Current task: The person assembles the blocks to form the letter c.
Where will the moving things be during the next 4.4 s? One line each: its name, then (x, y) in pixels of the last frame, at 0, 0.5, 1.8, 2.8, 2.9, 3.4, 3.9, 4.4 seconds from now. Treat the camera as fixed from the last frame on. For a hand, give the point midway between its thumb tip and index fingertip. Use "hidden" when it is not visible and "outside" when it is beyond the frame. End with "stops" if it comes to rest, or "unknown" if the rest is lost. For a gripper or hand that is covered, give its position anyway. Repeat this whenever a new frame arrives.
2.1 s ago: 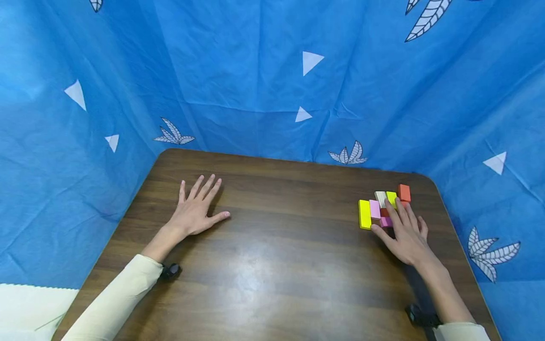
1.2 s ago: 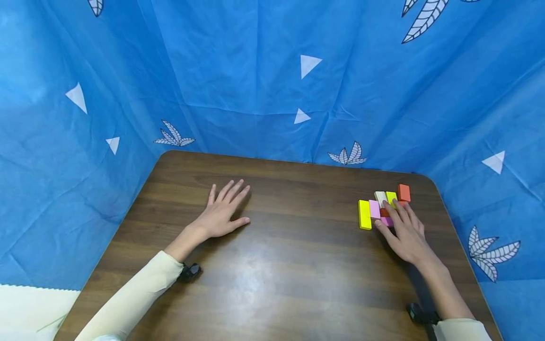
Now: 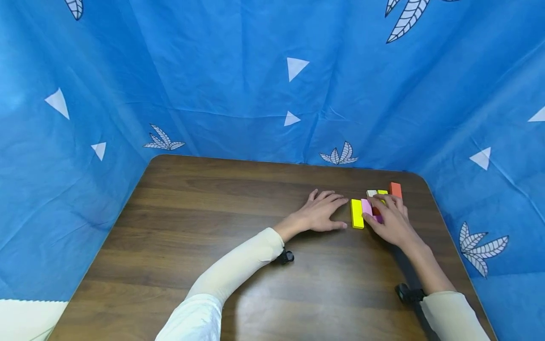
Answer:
long yellow block: (357, 213) (356, 215) (304, 213) (260, 209) stops
pale pink block: (366, 207) (366, 208) (350, 201) (308, 191) (305, 191) (297, 191) (282, 191) (275, 190)
left hand: (349, 214) (358, 216) (305, 214) (258, 210) stops
right hand: (368, 209) (365, 209) (352, 202) (309, 191) (306, 190) (296, 189) (282, 190) (275, 189)

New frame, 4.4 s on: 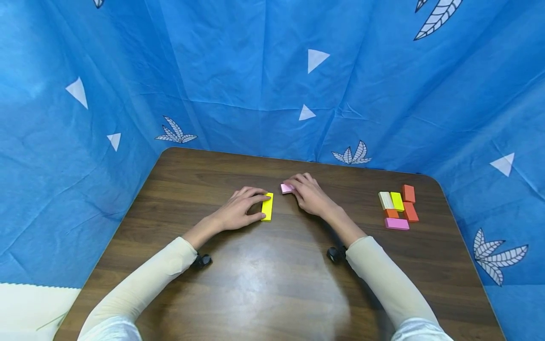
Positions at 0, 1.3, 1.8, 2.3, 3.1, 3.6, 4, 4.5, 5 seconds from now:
pale pink block: (288, 189) (276, 187) stops
right hand: (287, 187) (276, 187) (276, 186) (309, 185) (387, 197) stops

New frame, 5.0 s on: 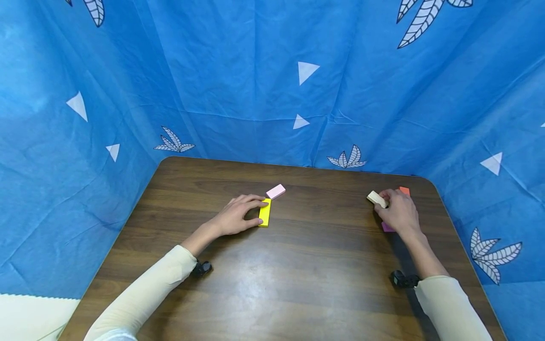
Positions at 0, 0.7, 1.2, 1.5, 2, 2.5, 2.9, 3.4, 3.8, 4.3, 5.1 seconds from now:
cream block: (376, 199) (365, 196) (353, 193) (347, 193) (338, 190) (327, 189) (318, 187) (310, 186) (303, 186) (296, 186) (292, 186)
right hand: (381, 202) (369, 197) (357, 193) (351, 193) (341, 190) (329, 188) (321, 186) (312, 185) (305, 185) (298, 185) (293, 186)

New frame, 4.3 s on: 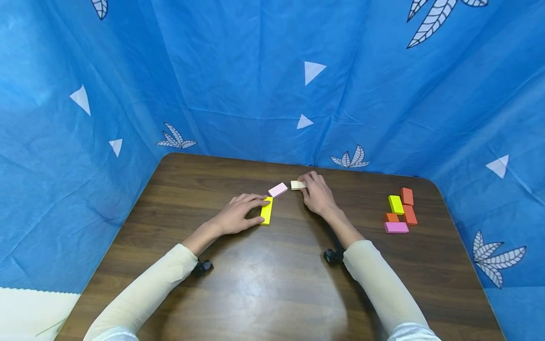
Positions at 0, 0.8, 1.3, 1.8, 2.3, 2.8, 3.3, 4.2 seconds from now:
right hand: (301, 184) (296, 185) (296, 185) (307, 185) (343, 191) (387, 196) (404, 208) (401, 206)

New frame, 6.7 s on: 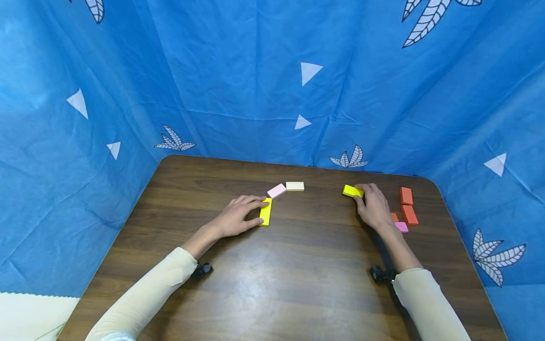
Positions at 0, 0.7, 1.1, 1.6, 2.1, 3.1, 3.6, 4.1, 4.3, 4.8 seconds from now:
short yellow block: (353, 191) (338, 190) (333, 189) (323, 187) (316, 189) stops
right hand: (358, 192) (343, 190) (336, 188) (325, 187) (319, 189) (316, 188) (316, 188) (338, 193) (356, 198) (394, 222)

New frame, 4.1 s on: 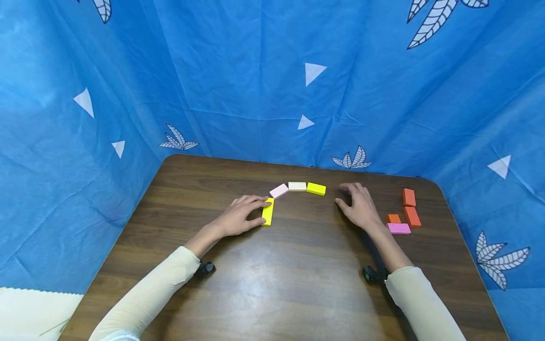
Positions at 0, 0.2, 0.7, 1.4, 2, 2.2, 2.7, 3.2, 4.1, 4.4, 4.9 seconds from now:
bright pink block: (399, 228) (399, 228) (399, 228) (398, 230) (398, 230) (397, 231) (394, 231) (378, 231) (349, 231) (341, 234) (316, 234)
right hand: (340, 193) (358, 198) (397, 223) (403, 232) (404, 234) (403, 235) (400, 234) (381, 235) (351, 236) (342, 238) (315, 239)

